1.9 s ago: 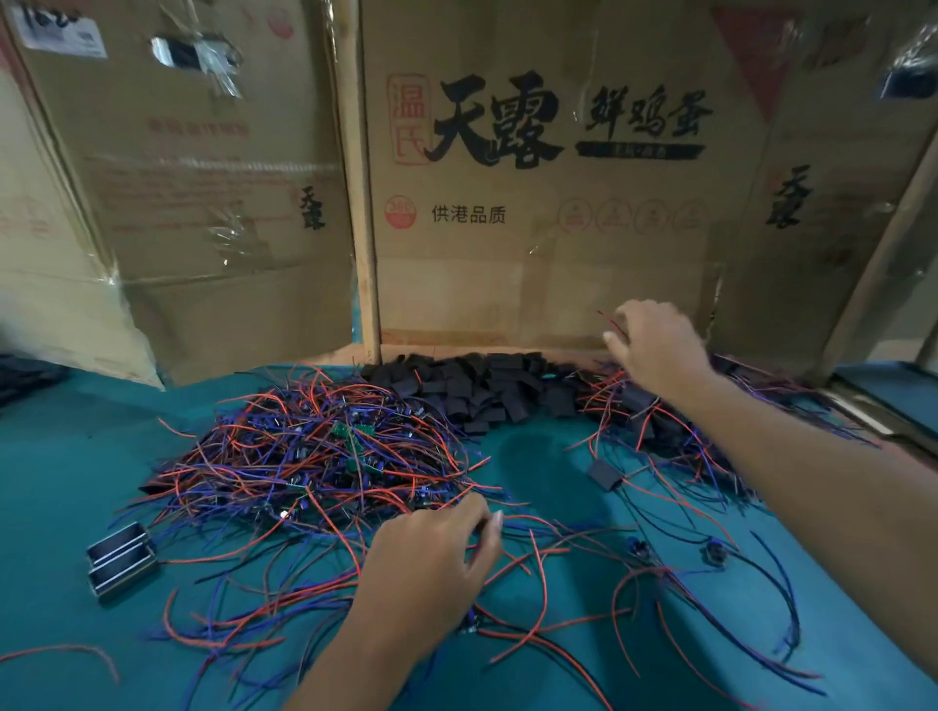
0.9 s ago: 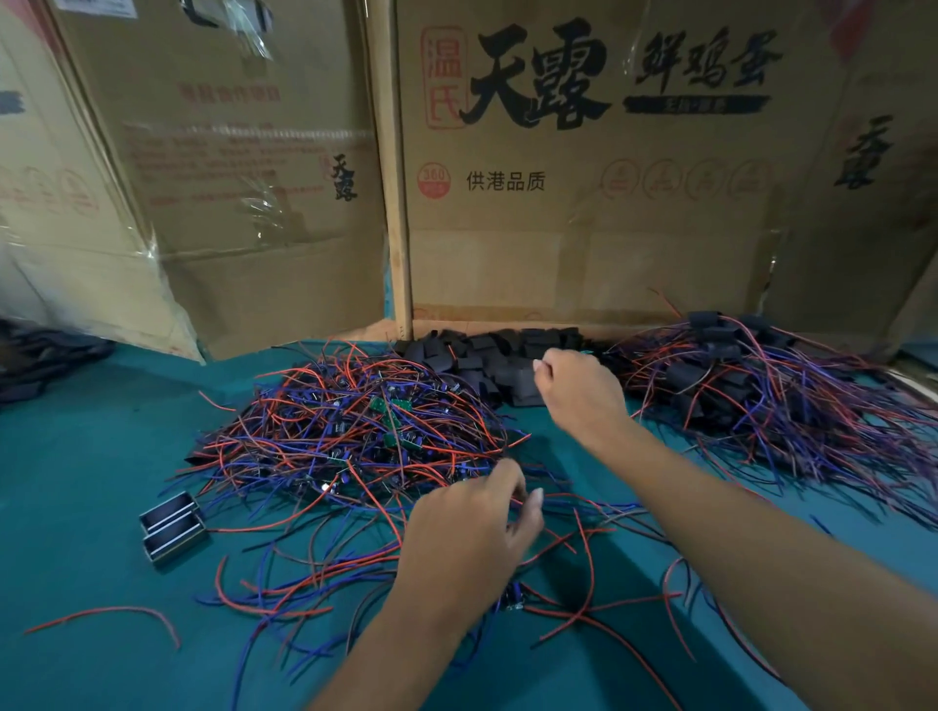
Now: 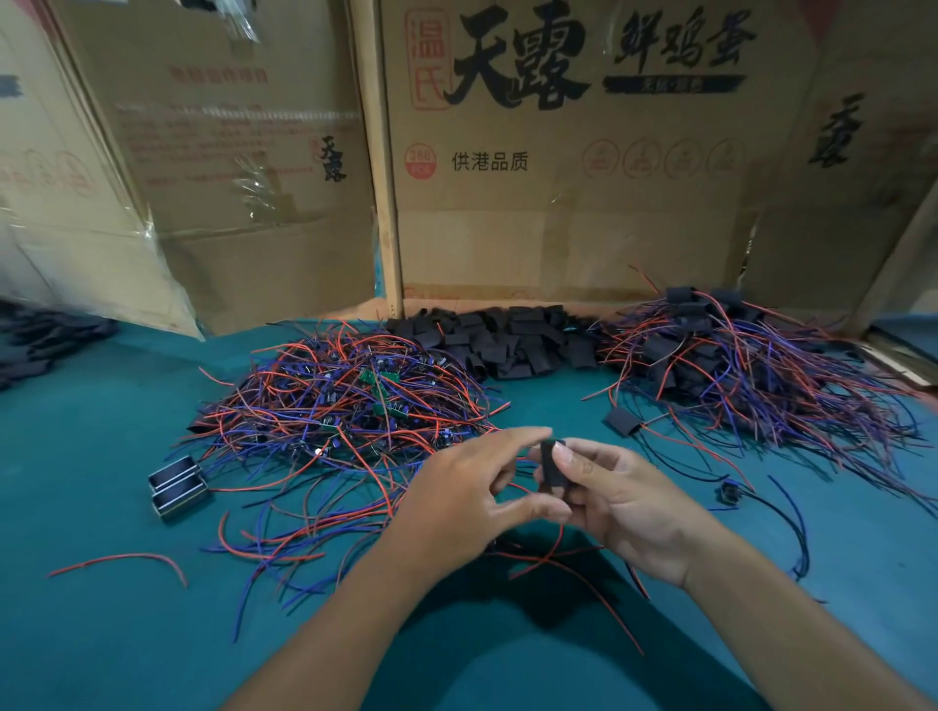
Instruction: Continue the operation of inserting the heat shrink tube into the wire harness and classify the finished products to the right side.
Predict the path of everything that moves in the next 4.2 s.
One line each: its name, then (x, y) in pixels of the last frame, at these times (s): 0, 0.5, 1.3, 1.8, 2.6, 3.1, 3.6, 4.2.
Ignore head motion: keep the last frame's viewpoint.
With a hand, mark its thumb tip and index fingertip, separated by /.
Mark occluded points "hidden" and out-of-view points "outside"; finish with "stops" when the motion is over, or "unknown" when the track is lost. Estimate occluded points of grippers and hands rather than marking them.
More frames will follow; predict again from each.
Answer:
black heat shrink tube: (553, 465) (562, 464) (558, 462) (525, 498) (478, 532) (507, 494) (567, 439) (566, 441)
wire harness with small circuit board: hidden (327, 402) (399, 383) (389, 364) (385, 367) (423, 379) (535, 415) (545, 424)
left hand: (564, 493)/(549, 431) (318, 446)/(325, 420) (382, 384)/(402, 364) (405, 368)/(389, 344) (403, 366)/(387, 345) (434, 379)/(422, 357) (504, 412)/(521, 387) (517, 419)/(523, 414)
right hand: (553, 455)/(528, 461) (552, 454)/(533, 459) (536, 471)/(544, 468) (498, 519)/(513, 507) (446, 561)/(469, 528) (473, 506)/(493, 494) (533, 454)/(546, 405) (535, 456)/(535, 416)

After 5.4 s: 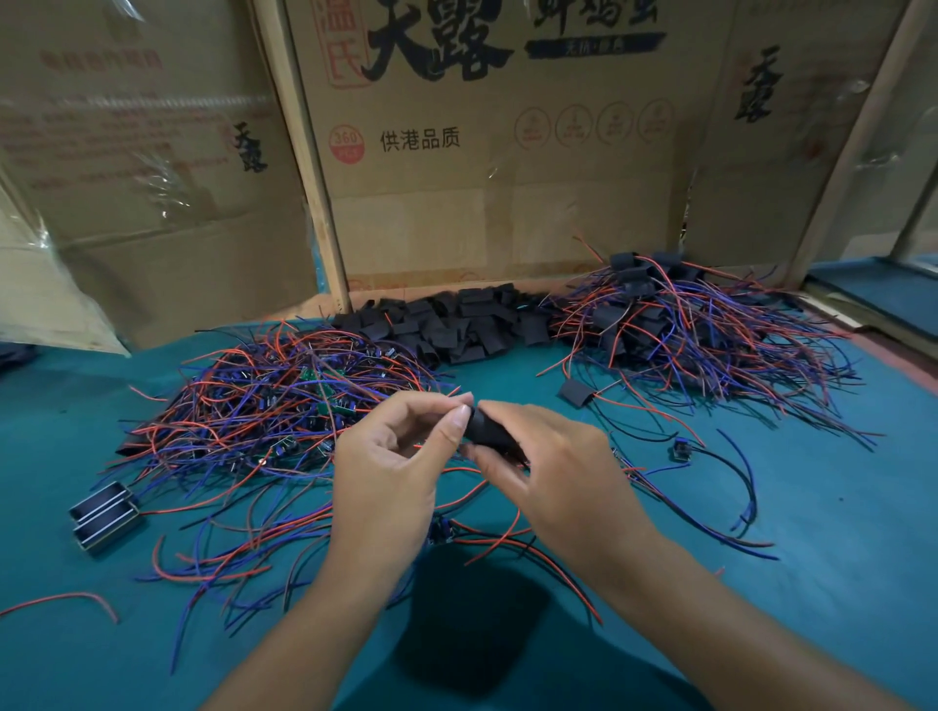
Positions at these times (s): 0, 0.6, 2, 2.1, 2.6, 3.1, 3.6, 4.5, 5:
black heat shrink tube: (490, 430) (497, 427) (597, 293) (621, 253) (625, 264) stops
wire harness with small circuit board: (478, 424) (487, 421) (594, 292) (618, 252) (631, 264) stops
black heat shrink tube: hidden hidden hidden hidden hidden (438, 338) (490, 447) (507, 429) (497, 431)
left hand: (461, 414)/(465, 405) (448, 398)/(484, 412) (436, 411)/(417, 354) (439, 412)/(427, 365) (442, 424)/(439, 400) (440, 428)/(438, 407) (496, 468)/(483, 418) (455, 441)/(443, 394) (298, 440)/(291, 420)
right hand: (466, 445)/(473, 419) (476, 431)/(472, 414) (587, 294)/(589, 291) (617, 250)/(623, 255) (452, 341)/(463, 333) (425, 356)/(435, 331) (473, 427)/(470, 449) (500, 419)/(499, 418) (484, 440)/(485, 436)

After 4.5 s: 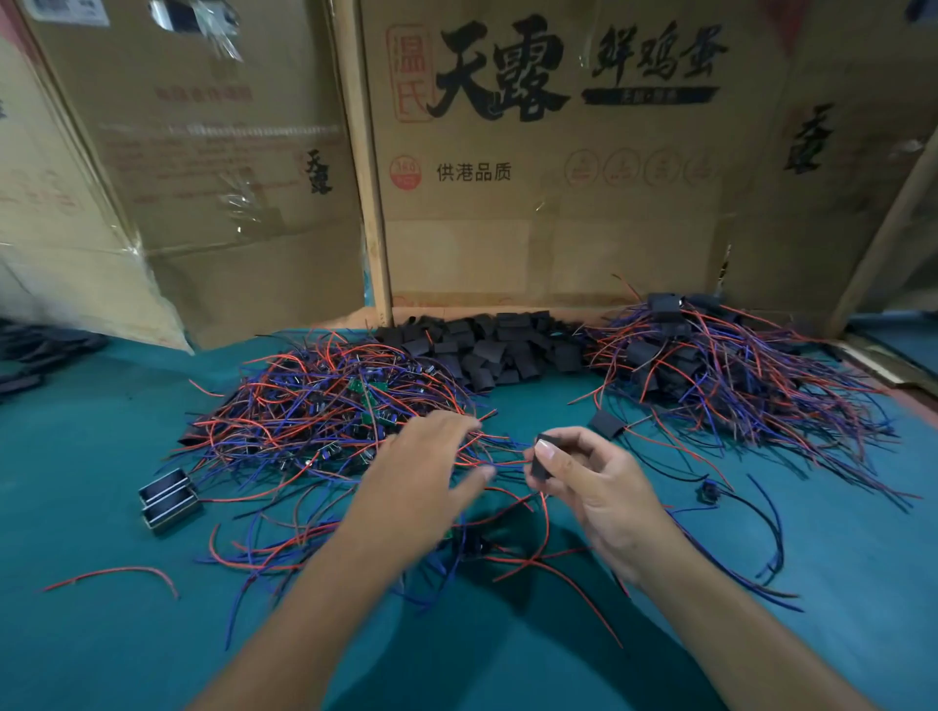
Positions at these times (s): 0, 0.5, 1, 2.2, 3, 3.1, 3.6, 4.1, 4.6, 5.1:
black heat shrink tube: (544, 457) (533, 458) (536, 457) (562, 446) (544, 466) (533, 471) (547, 455) (545, 456) (536, 461) (534, 455)
wire harness with small circuit board: hidden hidden (354, 355) (387, 400) (376, 393) (376, 391) (394, 401) (407, 409) (503, 449) (509, 448)
left hand: (492, 464)/(483, 418) (341, 446)/(335, 427) (373, 359)/(377, 350) (384, 390)/(388, 387) (372, 387)/(373, 385) (372, 386)/(372, 384) (392, 391)/(392, 389) (418, 400)/(416, 394) (512, 451)/(498, 446) (500, 445)/(501, 441)
right hand: (539, 448)/(536, 445) (522, 466)/(521, 461) (521, 460)/(521, 461) (552, 461)/(551, 422) (522, 486)/(535, 470) (509, 491)/(529, 481) (519, 468)/(540, 463) (520, 471)/(534, 455) (517, 472)/(528, 447) (518, 474)/(531, 435)

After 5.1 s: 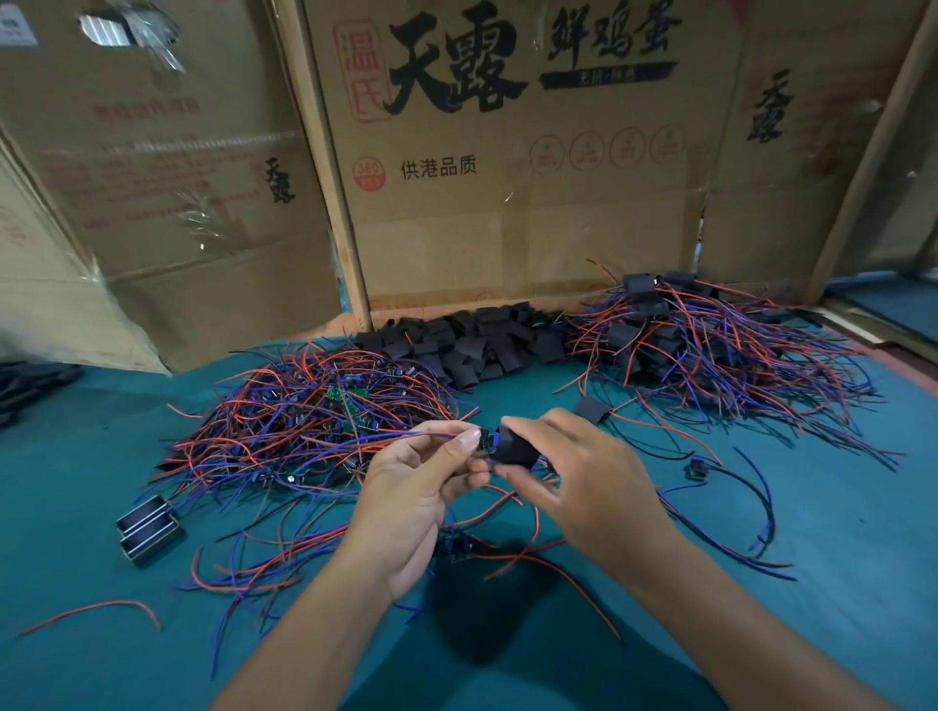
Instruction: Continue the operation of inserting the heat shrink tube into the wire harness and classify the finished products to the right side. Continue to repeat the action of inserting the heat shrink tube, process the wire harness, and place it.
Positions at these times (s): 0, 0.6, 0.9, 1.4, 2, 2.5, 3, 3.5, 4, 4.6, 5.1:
black heat shrink tube: (514, 447) (502, 462) (504, 464) (501, 468) (505, 461) (575, 385) (661, 250) hidden hidden hidden hidden
wire harness with small circuit board: (488, 443) (487, 459) (491, 463) (492, 465) (494, 457) (566, 382) (658, 248) hidden hidden hidden hidden
black heat shrink tube: hidden hidden hidden hidden hidden hidden hidden hidden (479, 355) (505, 474) (528, 460)
left hand: (477, 440)/(479, 437) (488, 458)/(490, 456) (488, 465)/(479, 459) (489, 463)/(471, 465) (477, 450)/(473, 455) (460, 424)/(464, 445) (474, 453)/(462, 476) (452, 452)/(435, 471) (449, 451)/(434, 469) (534, 496)/(503, 455) (406, 446)/(408, 455)
right hand: (499, 468)/(510, 428) (494, 479)/(492, 430) (493, 482)/(489, 433) (489, 478)/(499, 455) (503, 487)/(511, 461) (560, 394)/(565, 374) (681, 253)/(677, 251) (462, 351)/(481, 346) (476, 356)/(488, 370) (501, 457)/(499, 473) (520, 447)/(519, 447)

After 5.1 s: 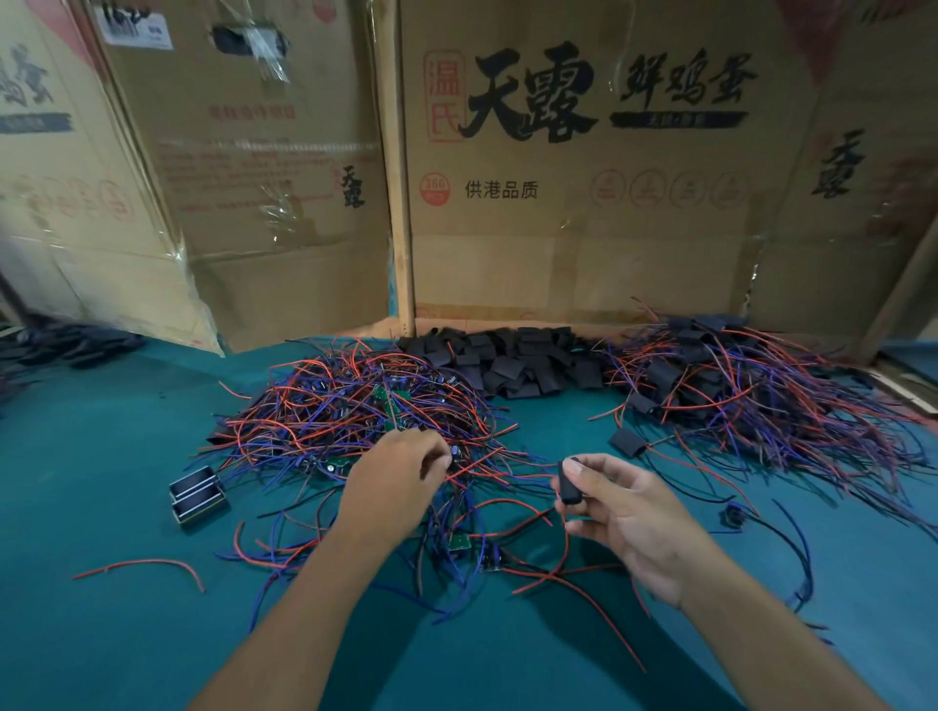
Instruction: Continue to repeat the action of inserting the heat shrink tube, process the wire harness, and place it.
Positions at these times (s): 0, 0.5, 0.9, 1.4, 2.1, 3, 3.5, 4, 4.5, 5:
black heat shrink tube: (569, 482) (569, 482) (571, 482) (580, 469) (534, 503) (487, 541) (511, 511) (486, 545) stops
wire harness with small circuit board: (453, 452) (450, 450) (446, 433) (403, 367) (404, 374) (423, 411) (374, 394) (365, 377) (376, 389) (377, 388)
left hand: (446, 453)/(446, 461) (454, 448)/(451, 427) (452, 438)/(442, 424) (412, 365)/(394, 371) (404, 372)/(406, 373) (429, 384)/(420, 412) (368, 365)/(373, 404) (360, 350)/(366, 398) (374, 362)/(377, 408) (374, 366)/(369, 408)
right hand: (565, 469)/(559, 469) (565, 461)/(556, 468) (562, 468)/(557, 470) (570, 462)/(565, 459) (513, 521)/(527, 510) (475, 567)/(471, 525) (495, 534)/(499, 503) (485, 559)/(468, 540) (482, 556)/(463, 522) (487, 556)/(468, 526)

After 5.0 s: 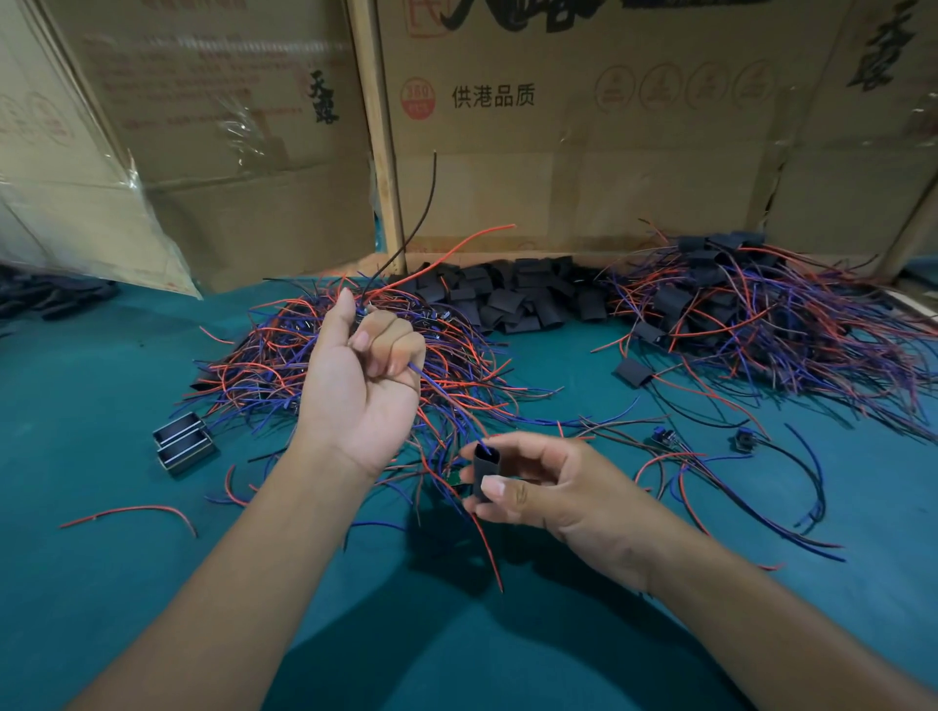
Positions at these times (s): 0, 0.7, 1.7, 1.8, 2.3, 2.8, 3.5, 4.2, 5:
black heat shrink tube: (487, 469) (487, 470) (478, 473) (479, 469) (516, 422) (576, 405) (555, 412) (557, 410) (550, 421)
wire harness with small circuit board: (359, 315) (362, 318) (365, 319) (369, 318) (485, 344) (523, 406) (531, 403) (541, 406) (537, 417)
left hand: (355, 292)/(350, 336) (354, 288)/(362, 330) (356, 284)/(363, 330) (360, 279)/(369, 331) (484, 335)/(492, 337) (523, 394)/(515, 397) (532, 394)/(525, 394) (540, 407)/(531, 404) (538, 421)/(527, 424)
right hand: (486, 486)/(465, 458) (487, 484)/(464, 455) (470, 497)/(459, 465) (466, 492)/(461, 464) (512, 435)/(503, 433) (552, 421)/(558, 402) (536, 430)/(537, 393) (542, 424)/(538, 391) (540, 435)/(530, 391)

